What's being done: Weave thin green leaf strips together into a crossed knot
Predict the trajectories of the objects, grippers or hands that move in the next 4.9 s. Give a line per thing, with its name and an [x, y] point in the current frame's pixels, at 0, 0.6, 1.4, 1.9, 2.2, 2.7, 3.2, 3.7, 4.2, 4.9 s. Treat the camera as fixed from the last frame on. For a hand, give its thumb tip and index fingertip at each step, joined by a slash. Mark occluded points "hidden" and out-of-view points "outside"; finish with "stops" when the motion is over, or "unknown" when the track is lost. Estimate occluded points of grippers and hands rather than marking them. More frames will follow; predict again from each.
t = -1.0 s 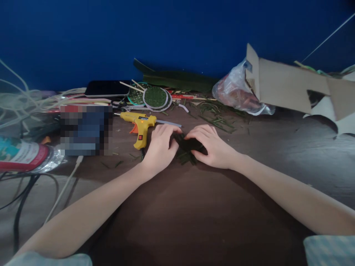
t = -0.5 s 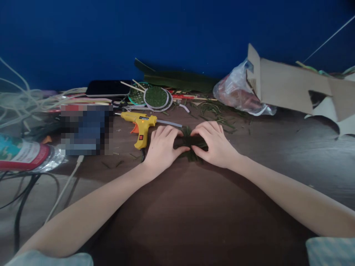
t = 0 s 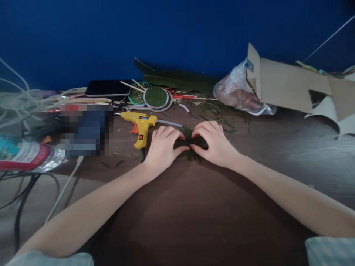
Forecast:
left hand: [187, 148]/[181, 141] [186, 147]/[181, 143] [177, 146]/[187, 149] [179, 147]/[187, 151] [178, 148]/[187, 152] [184, 159]/[195, 154] [190, 173]/[190, 165] [186, 154]/[184, 145] [184, 151]/[183, 145] [183, 150]/[181, 146]
right hand: [193, 145]/[194, 141] [193, 145]/[194, 142] [209, 134]/[201, 137] [205, 139]/[201, 147] [202, 143]/[201, 150] [203, 135]/[200, 142] [209, 135]/[203, 140] [195, 150]/[199, 145] [193, 149]/[193, 144] [194, 149]/[198, 142]

